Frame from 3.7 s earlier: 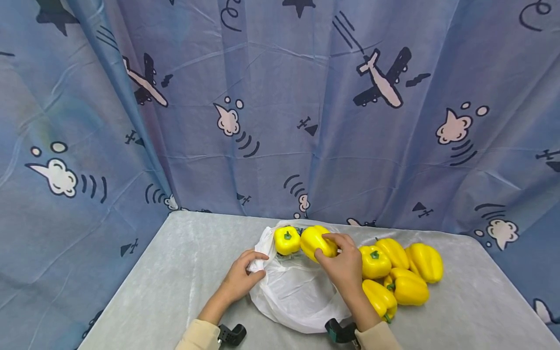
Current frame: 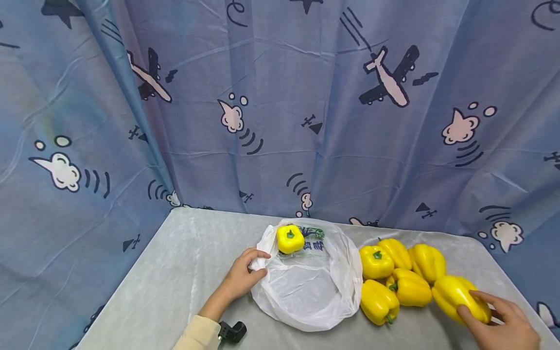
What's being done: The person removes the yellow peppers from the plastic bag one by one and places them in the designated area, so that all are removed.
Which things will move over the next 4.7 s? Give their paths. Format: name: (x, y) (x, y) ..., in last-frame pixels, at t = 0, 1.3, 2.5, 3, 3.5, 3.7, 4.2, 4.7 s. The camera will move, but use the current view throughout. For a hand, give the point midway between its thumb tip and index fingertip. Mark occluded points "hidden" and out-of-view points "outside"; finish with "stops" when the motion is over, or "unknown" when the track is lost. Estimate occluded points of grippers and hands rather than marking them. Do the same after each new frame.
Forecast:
yellow bell pepper: (460, 299) (453, 304) stops
right hand: (475, 301) (468, 310) (443, 272) (411, 258) (372, 244) (362, 239) (349, 235) (336, 233)

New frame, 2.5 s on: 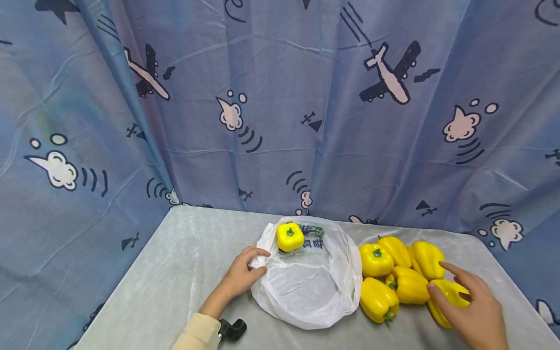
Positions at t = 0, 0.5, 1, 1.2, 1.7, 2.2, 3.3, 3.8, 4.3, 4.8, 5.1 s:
right hand: (443, 271) (411, 256) (372, 243) (362, 238) (349, 234) (336, 231) (302, 234) stops

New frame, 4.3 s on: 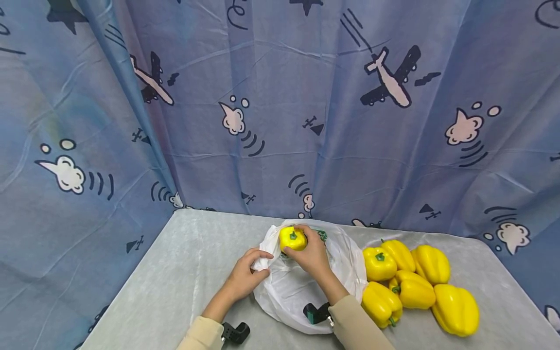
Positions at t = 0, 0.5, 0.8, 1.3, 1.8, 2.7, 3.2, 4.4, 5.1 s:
yellow bell pepper: (293, 240) (293, 240) (294, 241) (298, 245) (305, 251) (330, 265) (349, 269) (376, 326) (365, 340)
right hand: (300, 238) (300, 237) (302, 238) (305, 242) (312, 249) (338, 263) (358, 267) (385, 316) (374, 334)

